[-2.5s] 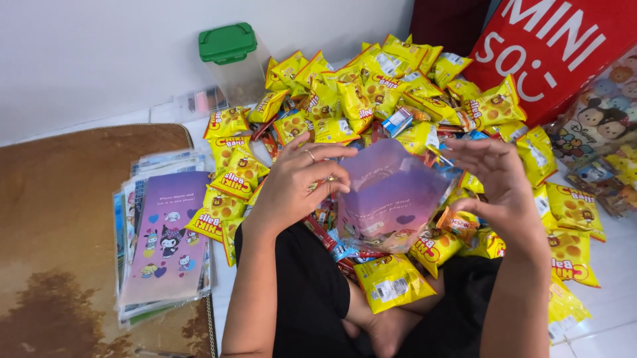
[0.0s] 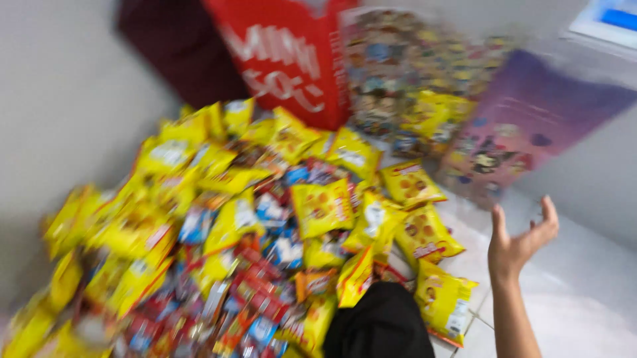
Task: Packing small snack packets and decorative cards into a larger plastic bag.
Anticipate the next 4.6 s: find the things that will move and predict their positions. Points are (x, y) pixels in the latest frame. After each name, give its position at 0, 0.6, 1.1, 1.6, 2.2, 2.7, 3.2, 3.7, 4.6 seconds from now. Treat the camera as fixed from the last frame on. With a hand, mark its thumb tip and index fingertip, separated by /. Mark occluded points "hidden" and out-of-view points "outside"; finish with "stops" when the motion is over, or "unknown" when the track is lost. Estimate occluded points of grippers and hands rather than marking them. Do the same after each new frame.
pink-purple cartoon plastic bag: outside outside outside outside outside outside outside (208, 344) (218, 342)
left hand: (199, 353)/(197, 340) outside outside outside outside outside outside/(200, 348) outside outside
right hand: (498, 209)/(546, 201) outside outside outside outside outside/(312, 306) outside outside (303, 357)/(313, 348)

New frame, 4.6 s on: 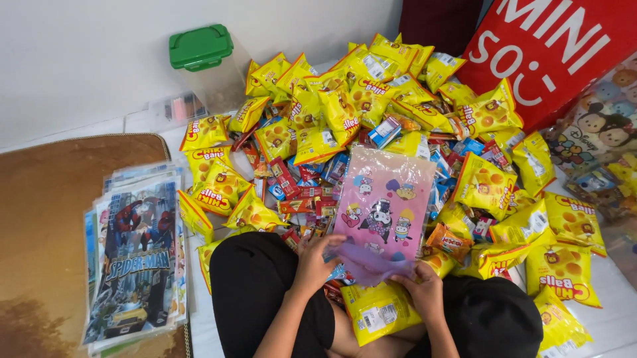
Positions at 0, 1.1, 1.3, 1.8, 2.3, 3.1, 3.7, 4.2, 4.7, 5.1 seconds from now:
pink-purple cartoon plastic bag: (383, 214) (383, 221) (382, 216) (380, 219) (376, 219) (365, 218) (365, 219) (365, 223) (360, 221) (357, 222)
blue and white snack packet: (438, 199) (438, 199) (430, 198) (452, 213) (370, 268) (386, 269) (380, 268) stops
orange snack packet: (449, 242) (449, 242) (449, 242) (449, 242) (449, 242) (449, 242) (441, 238) (452, 243) (377, 266) (363, 270)
left hand: (344, 260)/(345, 240) (339, 266)/(357, 259) (334, 269)/(357, 259) (335, 268)/(356, 252) (340, 270)/(356, 252) (344, 273)/(357, 250) (347, 275)/(363, 253) (343, 277)/(361, 257) stops
right hand: (392, 277)/(406, 277) (427, 217)/(447, 185) (422, 211)/(433, 180) (442, 227)/(444, 210) (358, 289)/(372, 254) (388, 288)/(385, 255) (438, 243)/(448, 217) (455, 244)/(460, 241) (379, 268)/(382, 270) (364, 278)/(370, 278)

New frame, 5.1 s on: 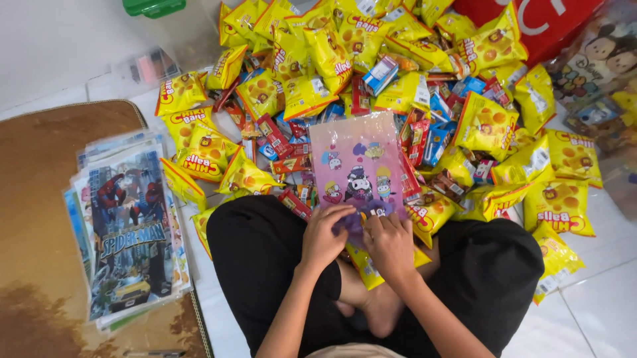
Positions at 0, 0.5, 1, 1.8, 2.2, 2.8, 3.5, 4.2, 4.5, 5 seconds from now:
red snack bar: (418, 141) (422, 139) (444, 148) (361, 233) (356, 228) stops
thin orange snack stick: hidden hidden (410, 137) (410, 137) (410, 137) (435, 145) (358, 225) (356, 217) (354, 223) (354, 223)
left hand: (344, 229)/(359, 208) (338, 226)/(355, 209) (338, 228)/(359, 212) (339, 235)/(356, 209) (341, 235)/(358, 208) (353, 225)/(356, 208) (343, 217)/(342, 205) stops
right hand: (366, 230)/(371, 230) (415, 146)/(439, 136) (439, 147)/(465, 130) (361, 241)/(353, 219) (379, 200)/(382, 181) (428, 141)/(445, 139) (352, 242)/(358, 220) (347, 232)/(345, 216) (388, 206)/(384, 196) (416, 175)/(412, 169)

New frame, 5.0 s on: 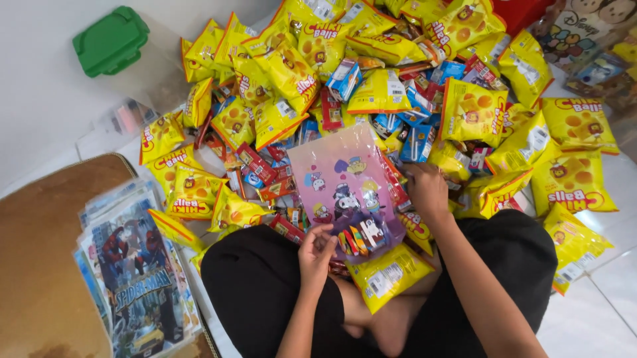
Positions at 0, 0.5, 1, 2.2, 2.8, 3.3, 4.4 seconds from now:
pink-purple cartoon plastic bag: (345, 191) (344, 190) (343, 190) (338, 185) (338, 191) (336, 194) (334, 199)
small dark snack packet: hidden hidden (423, 141) (340, 243) (351, 244) (353, 247) hidden
right hand: (408, 175)/(402, 170) (409, 147)/(397, 138) (407, 135)/(413, 132) (331, 253)/(327, 241) (336, 251)/(339, 243) (335, 252)/(342, 250) (387, 234)/(384, 232)

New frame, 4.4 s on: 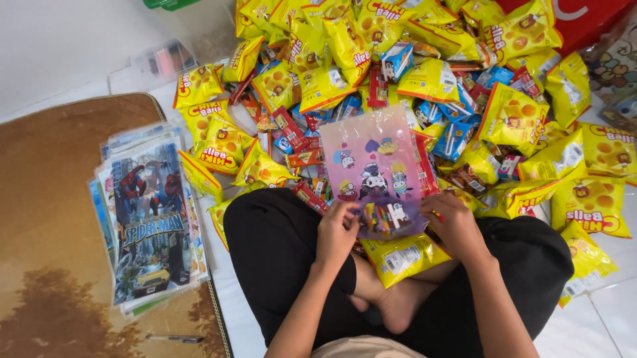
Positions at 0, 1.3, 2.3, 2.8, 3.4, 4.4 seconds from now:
pink-purple cartoon plastic bag: (373, 171) (438, 235) (421, 138) (407, 138) (358, 118) (359, 121)
left hand: (357, 218)/(358, 206) (322, 187)/(307, 164) (387, 213)/(371, 193) (391, 224)/(380, 191) (378, 212)/(369, 184) (360, 197)/(361, 179)
right hand: (420, 214)/(417, 211) (630, 214)/(611, 227) (404, 224)/(427, 204) (395, 233)/(417, 198) (408, 202)/(423, 180) (415, 207)/(423, 181)

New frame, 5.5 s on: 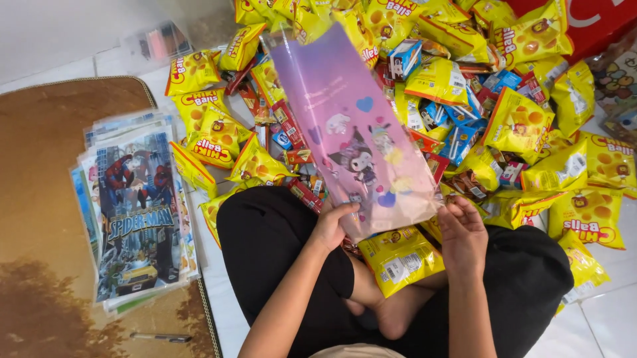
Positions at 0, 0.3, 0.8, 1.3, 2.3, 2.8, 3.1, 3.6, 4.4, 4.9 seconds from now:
pink-purple cartoon plastic bag: (353, 134) (359, 133) (383, 142) (397, 132) (439, 122) (394, 123) (430, 127) (395, 96) (399, 96) (431, 101)
left hand: (362, 204)/(351, 186) (364, 205)/(354, 187) (377, 212)/(366, 190) (386, 224)/(377, 190) (381, 210)/(375, 192) (369, 200)/(355, 182) (382, 218)/(377, 193) (346, 194)/(353, 181) (340, 197)/(350, 174) (353, 198)/(358, 186)
right hand: (446, 209)/(457, 199) (432, 216)/(443, 186) (402, 233)/(395, 208) (387, 228)/(404, 209) (409, 229)/(406, 197) (410, 208)/(423, 201) (399, 225)/(415, 205) (364, 216)/(386, 197) (378, 212)/(383, 213) (408, 213)/(410, 205)

